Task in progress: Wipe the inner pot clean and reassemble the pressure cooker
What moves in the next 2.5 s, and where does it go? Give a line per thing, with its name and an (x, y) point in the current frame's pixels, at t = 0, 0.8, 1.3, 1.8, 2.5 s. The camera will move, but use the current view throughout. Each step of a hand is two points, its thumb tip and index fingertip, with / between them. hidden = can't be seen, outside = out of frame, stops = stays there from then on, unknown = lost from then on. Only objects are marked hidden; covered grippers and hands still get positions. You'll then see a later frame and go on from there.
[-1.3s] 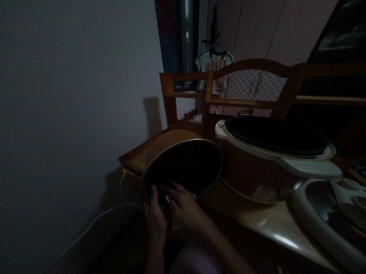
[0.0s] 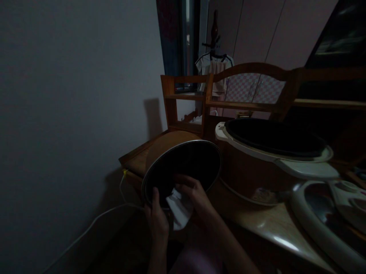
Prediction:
white wipe: (179, 208) (181, 207) (179, 211) (183, 196) (191, 200)
right hand: (178, 186)/(175, 175) (185, 176)/(183, 175) (175, 188)/(172, 186) (182, 204)/(175, 197) (178, 208)/(164, 188)

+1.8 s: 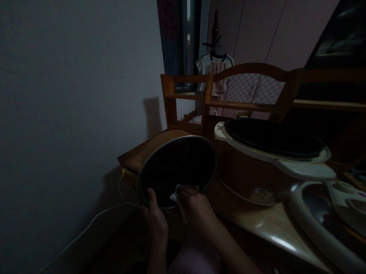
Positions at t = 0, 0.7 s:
white wipe: (181, 196) (190, 199)
right hand: (180, 203)/(173, 196) (177, 207)/(162, 187)

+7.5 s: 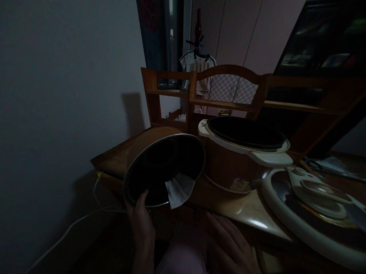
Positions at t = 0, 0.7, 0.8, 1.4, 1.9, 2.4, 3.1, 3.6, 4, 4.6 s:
inner pot with black interior: (164, 167) (161, 167) (163, 168) (166, 168) (166, 168) (168, 168) (169, 167) (169, 166) (168, 167) (150, 170)
white wipe: (179, 190) (183, 184) (177, 185) (178, 186) (166, 195) (185, 186) (185, 186) (185, 186) (184, 186) (165, 193)
left hand: (148, 188)/(136, 183) (145, 190)/(138, 187) (145, 189)/(136, 185) (144, 188)/(137, 182) (144, 189)/(141, 184) (145, 187)/(140, 183) (157, 189)/(150, 186) (157, 189)/(155, 185) (153, 195)/(155, 188) (130, 195)/(132, 190)
right hand: (206, 247)/(193, 230) (161, 214)/(160, 192) (165, 208)/(164, 187) (167, 203)/(166, 188) (166, 208)/(157, 194) (187, 201)/(174, 188) (187, 202)/(175, 189) (188, 203)/(175, 189) (188, 203)/(176, 189) (164, 210)/(156, 196)

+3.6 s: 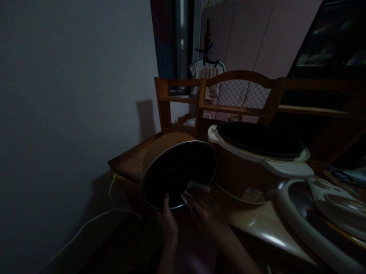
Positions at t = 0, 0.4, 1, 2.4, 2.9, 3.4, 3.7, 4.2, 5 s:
inner pot with black interior: (178, 171) (177, 172) (160, 174) (164, 160) (165, 161) (165, 162) (164, 162) (160, 168) (162, 174)
white wipe: (194, 192) (193, 192) (174, 198) (170, 189) (170, 191) (171, 191) (171, 191) (170, 196) (168, 202)
left hand: (166, 194)/(164, 189) (162, 199)/(164, 192) (141, 197)/(142, 192) (138, 194)/(138, 194) (129, 198)/(131, 200) unknown
right hand: (197, 210)/(184, 195) (197, 210)/(184, 195) (173, 215)/(166, 201) (171, 196)/(162, 188) (172, 197)/(163, 190) (172, 197)/(163, 190) (173, 198)/(163, 191) (168, 206)/(163, 197) (165, 216)/(162, 201)

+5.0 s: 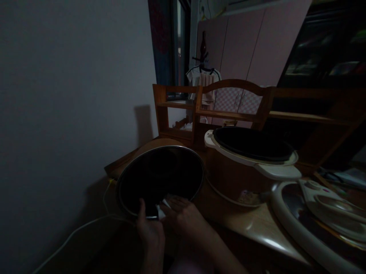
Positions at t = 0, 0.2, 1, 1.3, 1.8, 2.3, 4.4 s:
inner pot with black interior: (160, 179) (161, 180) (164, 179) (165, 179) (163, 180) (156, 183) (151, 168)
white wipe: (165, 207) (171, 208) (167, 206) (170, 205) (168, 207) (159, 210) (160, 197)
right hand: (163, 221)/(159, 206) (168, 214)/(165, 201) (165, 212)/(162, 198) (169, 208)/(165, 196) (169, 211)/(163, 198) (159, 216)/(154, 203) (162, 191)/(166, 198)

